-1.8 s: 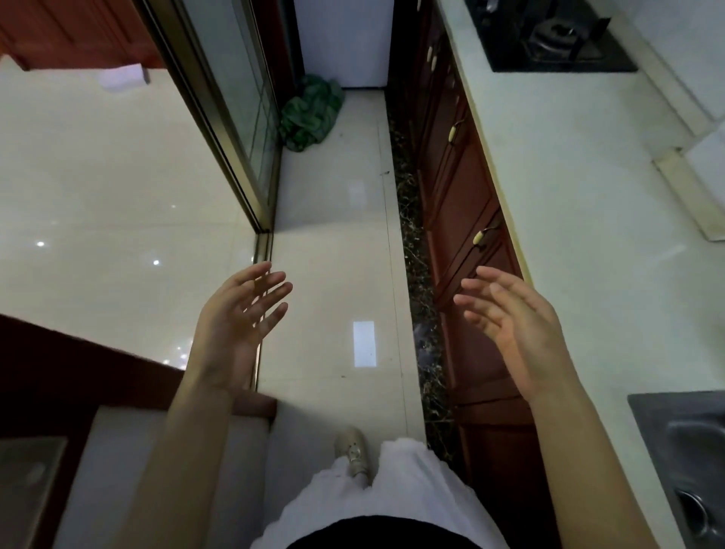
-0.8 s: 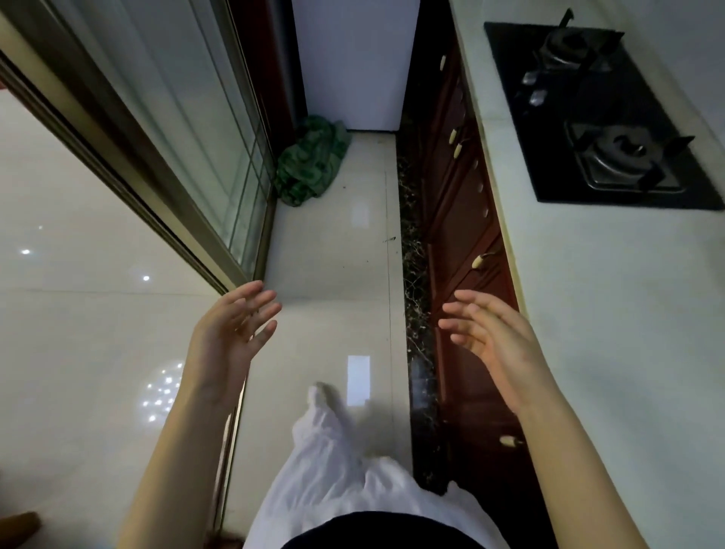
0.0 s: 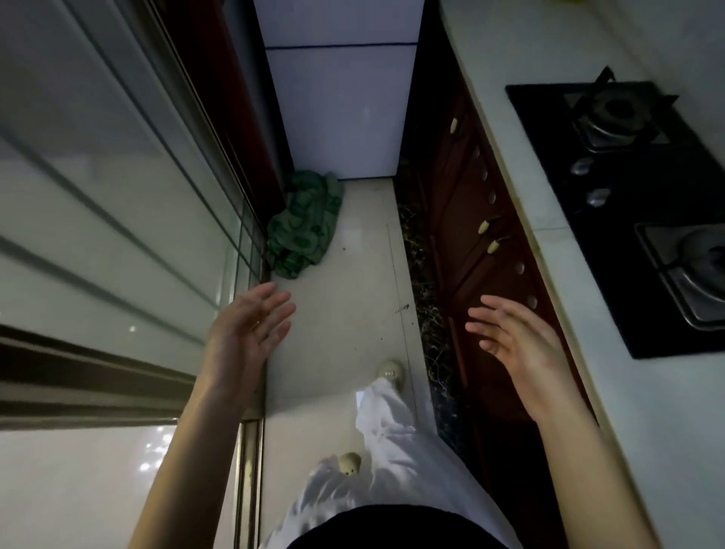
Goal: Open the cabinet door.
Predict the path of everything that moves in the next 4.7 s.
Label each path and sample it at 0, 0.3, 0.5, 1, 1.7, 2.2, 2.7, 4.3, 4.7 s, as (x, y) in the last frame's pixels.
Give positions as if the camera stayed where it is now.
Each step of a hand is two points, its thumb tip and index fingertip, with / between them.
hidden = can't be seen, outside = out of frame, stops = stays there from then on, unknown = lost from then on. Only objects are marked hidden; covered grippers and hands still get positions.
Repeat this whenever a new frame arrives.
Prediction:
red wooden cabinet door: (442, 141) (442, 141) (442, 141) (442, 141) (442, 141) (442, 141) (442, 141) (431, 142) (431, 120)
left hand: (259, 299)/(276, 284) (286, 195)/(302, 180) (304, 141)/(316, 126) (308, 71)/(316, 57) (339, 31)/(349, 25) (393, 28)/(401, 26) (417, 60)/(426, 55) (411, 122)/(421, 121) (416, 89)/(428, 72)
right hand: (494, 310)/(480, 296) (472, 193)/(461, 183) (473, 140)/(460, 132) (442, 87)/(434, 80) (452, 67)/(447, 54) (468, 64)/(461, 58) (454, 99)/(450, 90) (410, 132)/(419, 128) unknown

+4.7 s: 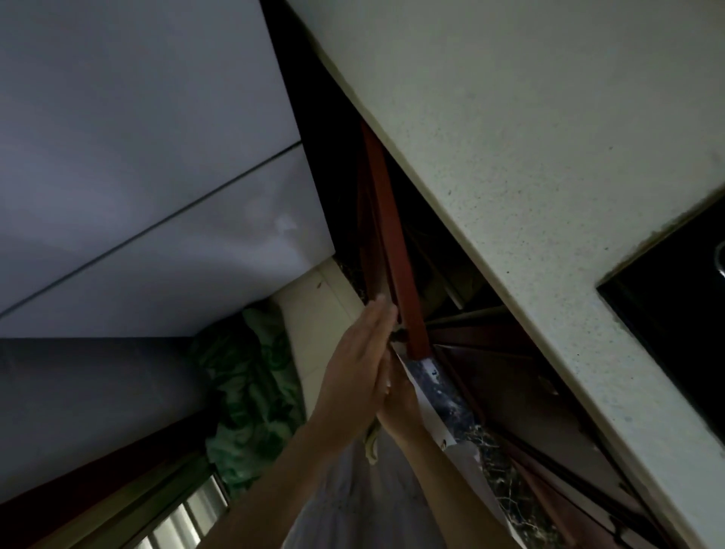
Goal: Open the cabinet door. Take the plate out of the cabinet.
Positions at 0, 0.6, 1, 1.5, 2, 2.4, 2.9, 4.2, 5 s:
red wooden cabinet door: (385, 243) (390, 245) (386, 243) (352, 238) (317, 228) (302, 219) (287, 198) (257, 224) (257, 224)
left hand: (386, 352)/(396, 305) (387, 337)/(434, 316) (384, 346)/(427, 318) (315, 382)/(347, 333) (232, 360)/(250, 308) (213, 347)/(186, 301) (165, 281)/(134, 244) (269, 254)/(275, 222) (336, 226)/(343, 216)

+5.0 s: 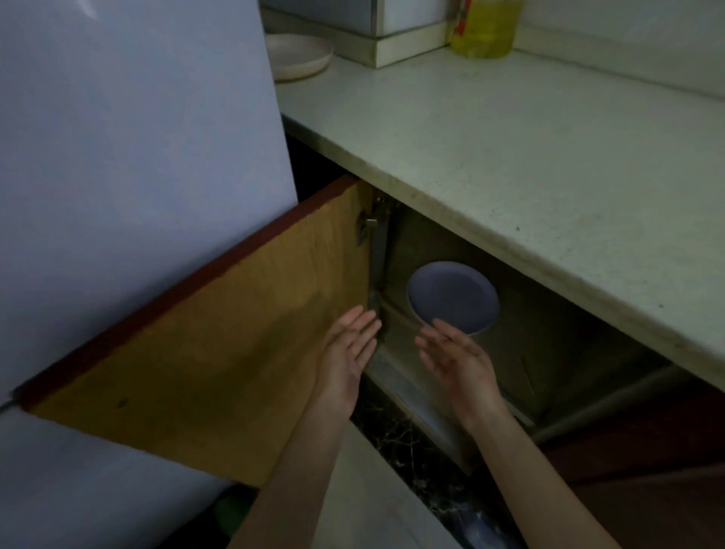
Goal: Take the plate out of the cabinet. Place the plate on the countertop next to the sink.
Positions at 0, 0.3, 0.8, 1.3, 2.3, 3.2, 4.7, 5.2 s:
round lavender plate: (453, 298) (453, 298) (453, 298) (446, 298) (432, 322) (363, 362) hidden hidden
left hand: (356, 323)/(365, 307) (392, 322)/(396, 304) (408, 308)/(410, 291) (409, 293)/(410, 292) (389, 324)/(385, 317) (262, 404)/(235, 392) unknown
right hand: (435, 335)/(431, 319) (460, 338)/(456, 324) (461, 316)/(462, 309) (487, 308)/(490, 296) (477, 344)/(475, 330) (484, 365)/(473, 333) unknown

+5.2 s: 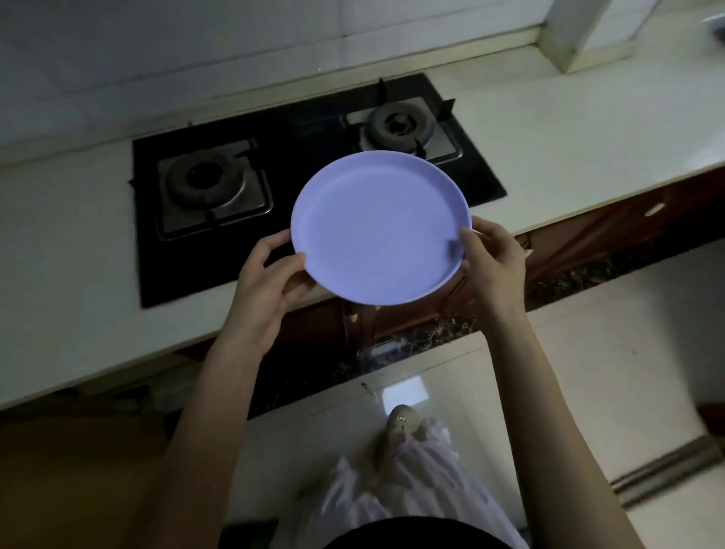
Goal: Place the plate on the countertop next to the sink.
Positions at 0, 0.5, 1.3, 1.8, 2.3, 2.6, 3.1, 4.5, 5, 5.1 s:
round lavender plate: (381, 228) (588, 175) outside outside outside outside outside (689, 27) (670, 29) (668, 32)
left hand: (305, 254)/(300, 230) (510, 178)/(514, 161) outside outside outside outside outside (669, 44)/(677, 34) (651, 43)/(647, 43) (648, 46)/(641, 46)
right hand: (461, 230)/(457, 219) (675, 191)/(665, 187) outside outside outside outside outside (713, 29)/(708, 32) (700, 30)/(693, 35) (697, 31)/(692, 36)

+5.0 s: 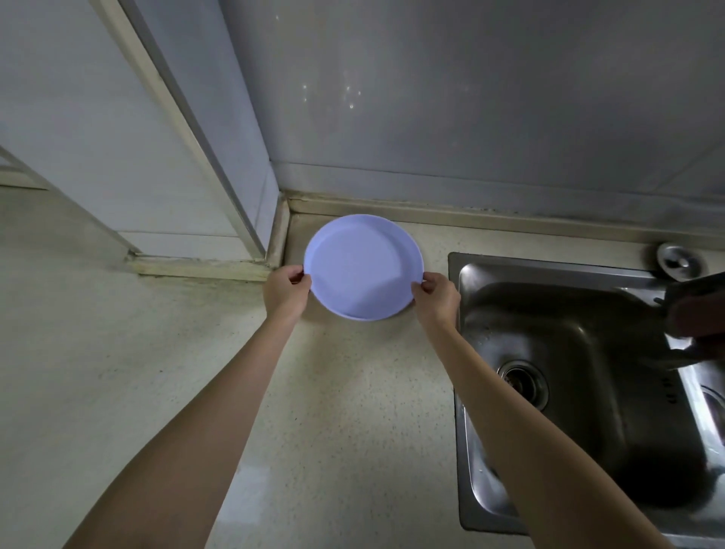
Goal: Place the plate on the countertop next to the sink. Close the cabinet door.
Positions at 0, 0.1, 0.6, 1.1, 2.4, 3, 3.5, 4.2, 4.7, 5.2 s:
left hand: (306, 279)/(314, 274) (306, 281)/(311, 273) (320, 288)/(308, 277) (263, 307)/(272, 281) unknown
right hand: (419, 287)/(416, 288) (419, 287)/(417, 288) (417, 290)/(424, 279) (467, 292)/(448, 279) outside unknown

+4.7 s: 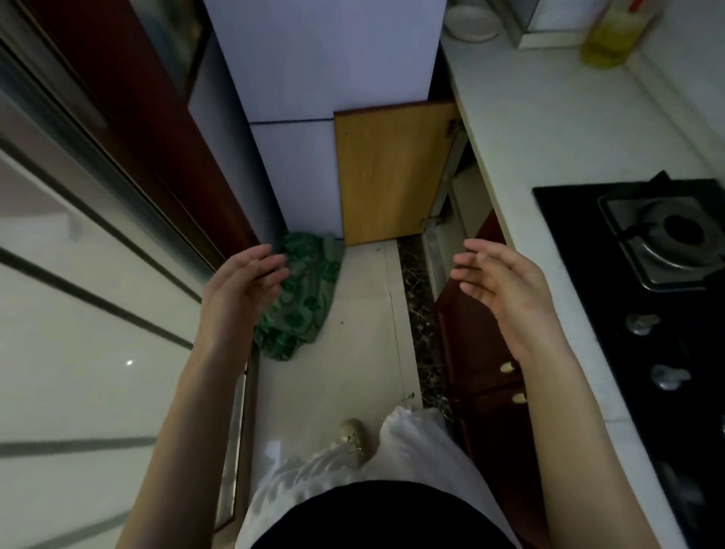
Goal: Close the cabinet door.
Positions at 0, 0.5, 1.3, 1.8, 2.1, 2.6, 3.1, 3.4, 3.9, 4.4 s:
red wooden cabinet door: (392, 175) (392, 175) (392, 175) (392, 175) (402, 169) (407, 172) (408, 185) (419, 185) (427, 192) (439, 203)
left hand: (259, 258)/(272, 244) (290, 154)/(297, 143) (315, 97)/(323, 92) (327, 118)/(332, 112) (338, 124)/(336, 110) (340, 129)/(340, 112) (351, 143)/(357, 135) (370, 165)/(374, 156) (388, 185)/(397, 172) (405, 205)/(426, 189)
right hand: (479, 253)/(464, 240) (451, 136)/(441, 126) (409, 87)/(401, 77) (373, 118)/(369, 111) (354, 125)/(354, 108) (352, 140)/(350, 113) (362, 157)/(363, 133) (376, 163)/(379, 147) (389, 179)/(396, 173) (429, 196)/(435, 198)

